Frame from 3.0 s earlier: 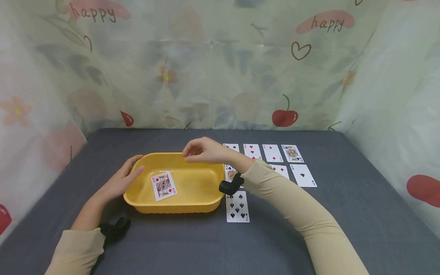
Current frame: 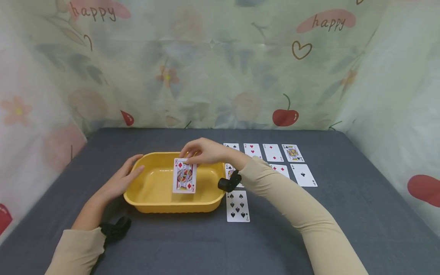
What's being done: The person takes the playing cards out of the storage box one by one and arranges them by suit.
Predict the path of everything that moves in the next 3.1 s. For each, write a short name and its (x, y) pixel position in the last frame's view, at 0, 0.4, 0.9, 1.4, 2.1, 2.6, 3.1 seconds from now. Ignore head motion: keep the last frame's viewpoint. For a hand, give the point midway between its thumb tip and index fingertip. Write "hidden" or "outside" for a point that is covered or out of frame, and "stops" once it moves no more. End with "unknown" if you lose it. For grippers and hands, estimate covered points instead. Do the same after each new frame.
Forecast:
queen of diamonds playing card: (184, 176) (202, 167) (229, 164) (256, 169) (284, 193) (291, 203) (292, 206)
right hand: (186, 160) (205, 151) (233, 149) (258, 155) (281, 177) (284, 186) (284, 189)

